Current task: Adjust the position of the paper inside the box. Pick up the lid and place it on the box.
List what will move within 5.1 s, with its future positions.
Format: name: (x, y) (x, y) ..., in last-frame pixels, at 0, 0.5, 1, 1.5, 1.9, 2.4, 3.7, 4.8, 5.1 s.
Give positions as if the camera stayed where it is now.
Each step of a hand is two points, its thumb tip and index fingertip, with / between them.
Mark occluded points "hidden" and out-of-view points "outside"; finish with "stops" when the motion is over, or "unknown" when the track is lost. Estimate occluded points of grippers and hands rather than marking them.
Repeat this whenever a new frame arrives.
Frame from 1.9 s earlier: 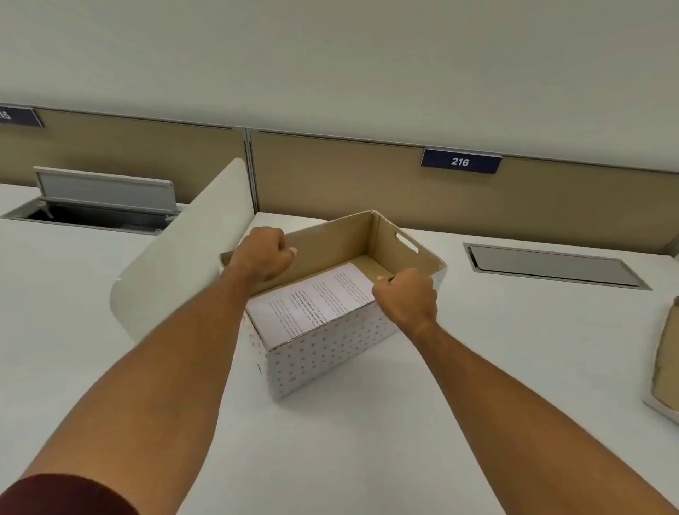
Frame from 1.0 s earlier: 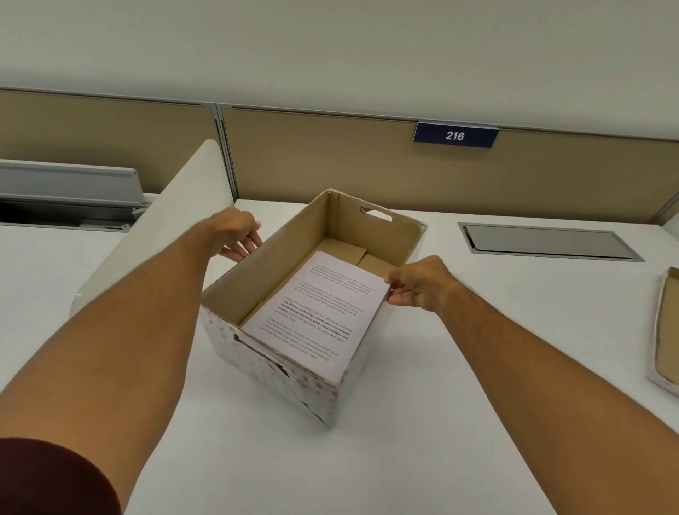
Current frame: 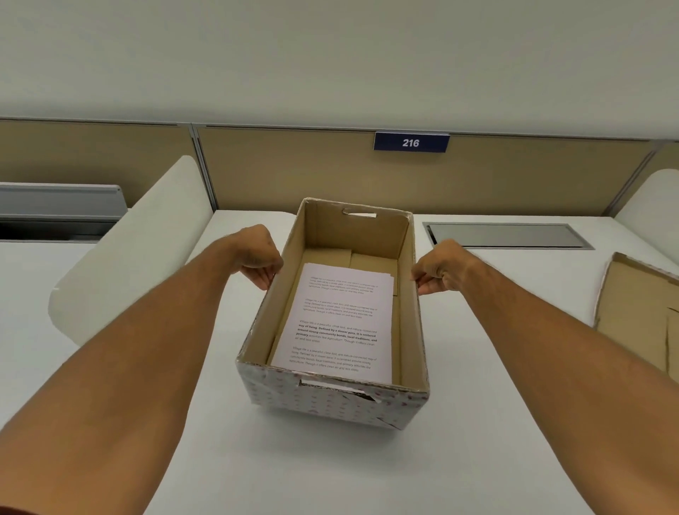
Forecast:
heart-patterned cardboard box: (339, 319) (470, 321) (497, 328) (490, 330) (506, 395) stops
heart-patterned box lid: (640, 313) (640, 313) (640, 313) (640, 313) (640, 313) (640, 313) (584, 330) (553, 257) (521, 264)
left hand: (277, 270)/(276, 274) (391, 277)/(391, 283) (426, 290)/(426, 297) (422, 294)/(419, 299) (498, 256)/(462, 244) (653, 313)/(617, 260) outside outside outside
right hand: (417, 279)/(420, 279) (529, 268)/(534, 268) (550, 276)/(550, 276) (548, 277)/(547, 277) (583, 266)/(586, 258) (670, 310)/outside outside (669, 303)/(644, 314) (657, 281)/(637, 285)

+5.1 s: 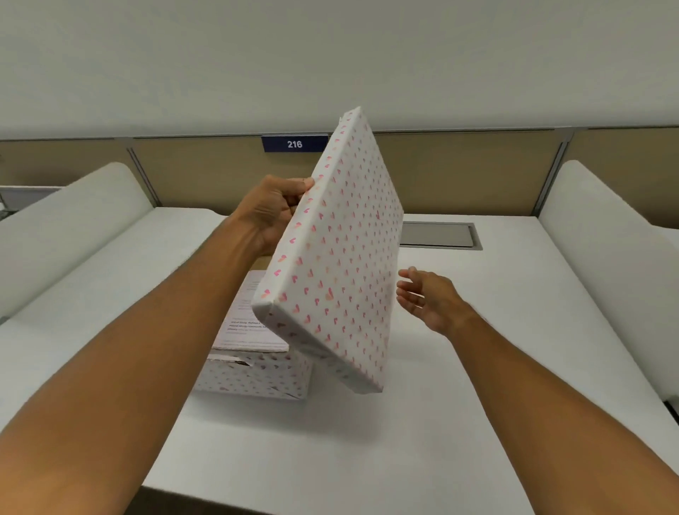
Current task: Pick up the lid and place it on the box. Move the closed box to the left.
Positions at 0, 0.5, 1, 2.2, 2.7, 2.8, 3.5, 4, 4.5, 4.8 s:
heart-patterned cardboard box: (253, 350) (253, 350) (253, 350) (253, 350) (253, 350) (253, 350) (253, 350) (239, 378) stops
heart-patterned box lid: (337, 255) (283, 245) (229, 249) (220, 266) (226, 273) (227, 276) (236, 279) stops
left hand: (317, 189)/(328, 191) (270, 182)/(285, 182) (202, 209)/(201, 211) (193, 246)/(191, 249) (199, 255)/(193, 258) (199, 257)/(194, 261) (202, 262)/(194, 263) (196, 268)/(190, 267) (194, 270)/(189, 271) (194, 271)/(189, 273)
right hand: (406, 271)/(397, 276) (358, 272)/(354, 282) (337, 238)/(348, 248) (296, 246)/(308, 252) (298, 256)/(310, 261) (296, 257)/(309, 262) (296, 263)/(315, 267) (301, 269)/(310, 271) stops

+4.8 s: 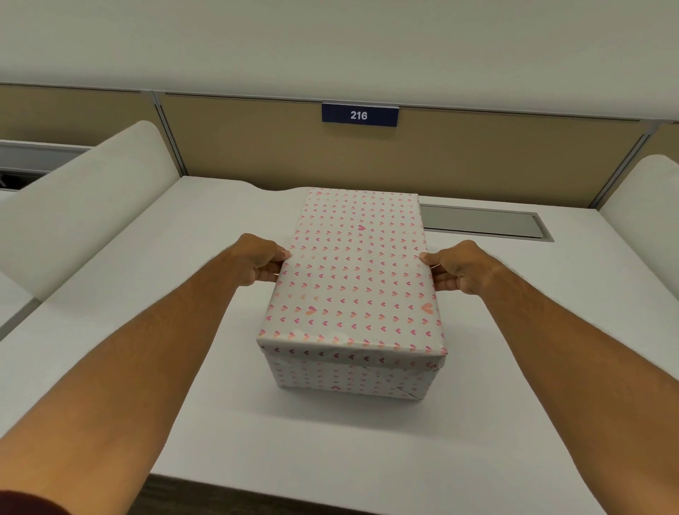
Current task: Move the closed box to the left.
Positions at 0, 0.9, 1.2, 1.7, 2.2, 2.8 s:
heart-patterned cardboard box: (350, 377) (316, 365) (261, 332) (168, 272) (146, 247) (148, 246)
heart-patterned box lid: (356, 269) (310, 250) (264, 232) (193, 199) (170, 182) (166, 179)
left hand: (293, 257)/(287, 260) (231, 241)/(230, 241) (190, 225)/(191, 226) (130, 185)/(131, 189) (109, 162)/(118, 168) (103, 138)/(120, 171)
right hand: (415, 260)/(426, 264) (368, 231)/(377, 236) (320, 213)/(329, 216) (233, 183)/(242, 187) (209, 173)/(215, 174) (210, 151)/(214, 174)

